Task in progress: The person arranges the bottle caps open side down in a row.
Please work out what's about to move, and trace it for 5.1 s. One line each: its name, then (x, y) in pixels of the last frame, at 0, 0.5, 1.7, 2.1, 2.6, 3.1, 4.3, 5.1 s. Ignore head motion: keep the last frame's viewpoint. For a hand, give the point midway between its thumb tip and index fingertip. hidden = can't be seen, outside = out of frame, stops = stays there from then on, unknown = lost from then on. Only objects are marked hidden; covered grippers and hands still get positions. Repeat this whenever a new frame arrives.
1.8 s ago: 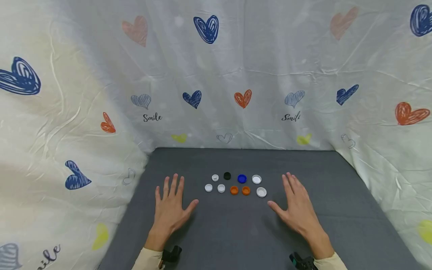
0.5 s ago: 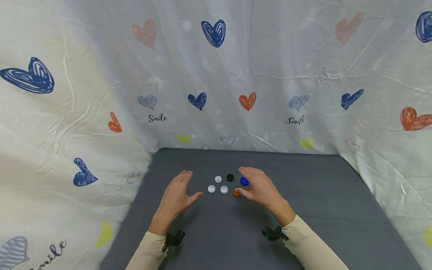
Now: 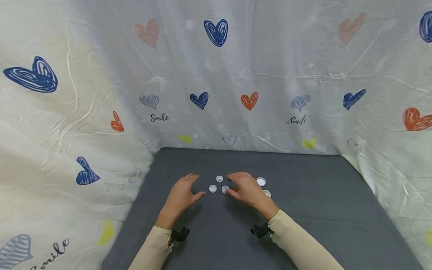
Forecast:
white bottle cap with green logo: (213, 188) (213, 188) (213, 188) (214, 186) (223, 187) (233, 192) (235, 195) (235, 201)
left hand: (200, 185) (204, 187) (210, 190) (210, 187) (219, 186) (229, 194) (232, 198) (230, 203)
right hand: (225, 185) (219, 187) (215, 191) (215, 188) (222, 187) (232, 194) (240, 198) (234, 203)

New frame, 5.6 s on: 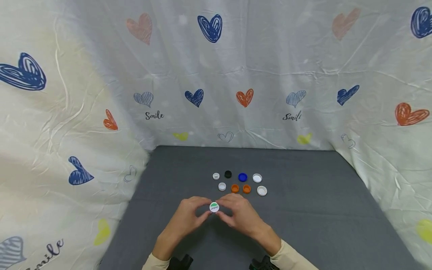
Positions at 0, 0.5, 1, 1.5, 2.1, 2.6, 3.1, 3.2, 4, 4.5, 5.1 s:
white bottle cap with green logo: (214, 207) (203, 226) stops
left hand: (211, 209) (199, 228) (200, 231) (197, 229) (199, 200) (211, 188) (216, 187) (216, 188) (216, 188) (218, 187) (224, 184)
right hand: (214, 209) (202, 228) (202, 231) (203, 229) (218, 198) (224, 186) (226, 186) (226, 188) (226, 189) (225, 188) (227, 184)

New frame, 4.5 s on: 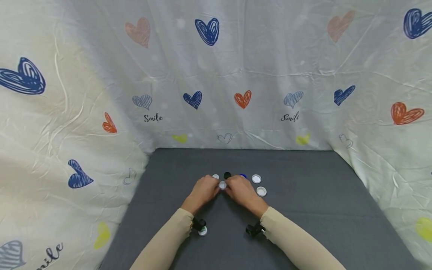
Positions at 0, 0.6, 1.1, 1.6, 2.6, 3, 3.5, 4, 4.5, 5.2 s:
plain white bottle cap: (223, 185) (227, 182) (232, 188) (235, 194) (233, 193) (233, 196) (235, 196) (228, 210) (219, 228) (218, 234)
left hand: (218, 188) (223, 185) (228, 191) (231, 195) (230, 194) (230, 199) (231, 197) (225, 212) (215, 231) (212, 236)
right hand: (224, 189) (226, 185) (231, 191) (234, 195) (237, 195) (233, 198) (236, 198) (228, 212) (220, 229) (219, 236)

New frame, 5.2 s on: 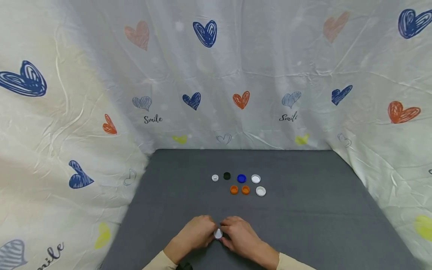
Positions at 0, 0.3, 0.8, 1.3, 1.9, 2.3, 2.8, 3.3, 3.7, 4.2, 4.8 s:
left hand: (212, 236) (211, 226) (220, 197) (228, 187) (230, 190) (229, 192) (229, 191) (232, 188) (233, 185) (233, 188) (232, 193)
right hand: (219, 235) (222, 226) (233, 193) (237, 186) (239, 192) (237, 193) (236, 193) (235, 190) (235, 185) (235, 188) (235, 193)

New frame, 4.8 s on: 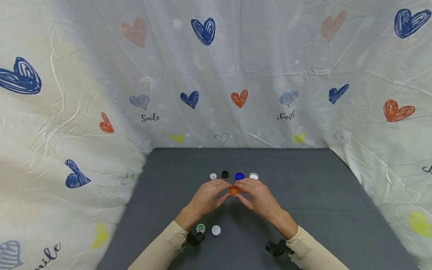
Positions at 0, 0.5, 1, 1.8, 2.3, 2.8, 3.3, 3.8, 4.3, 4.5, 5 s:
orange bottle cap: (234, 191) (234, 190) (232, 189) (234, 196) (236, 196) (237, 209) (238, 226) (234, 233) stops
left hand: (231, 192) (230, 191) (229, 192) (230, 198) (233, 197) (235, 211) (235, 227) (229, 236) (227, 234) (225, 225) (227, 200)
right hand: (234, 192) (233, 191) (236, 192) (235, 197) (237, 198) (238, 211) (238, 228) (234, 235) (234, 236) (235, 232) (245, 205)

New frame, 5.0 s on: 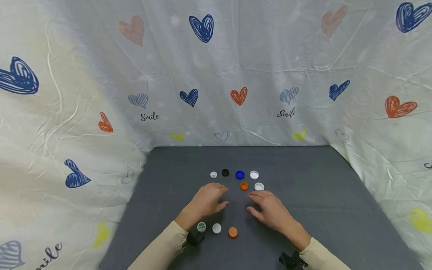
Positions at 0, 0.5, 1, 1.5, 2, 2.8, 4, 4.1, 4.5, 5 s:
orange bottle cap: (244, 186) (244, 186) (244, 186) (244, 186) (244, 187) (242, 183) (235, 193) stops
left hand: (228, 198) (234, 187) (238, 186) (238, 189) (239, 189) (239, 184) (232, 195) stops
right hand: (246, 204) (248, 189) (246, 186) (247, 189) (247, 191) (242, 184) (235, 194) stops

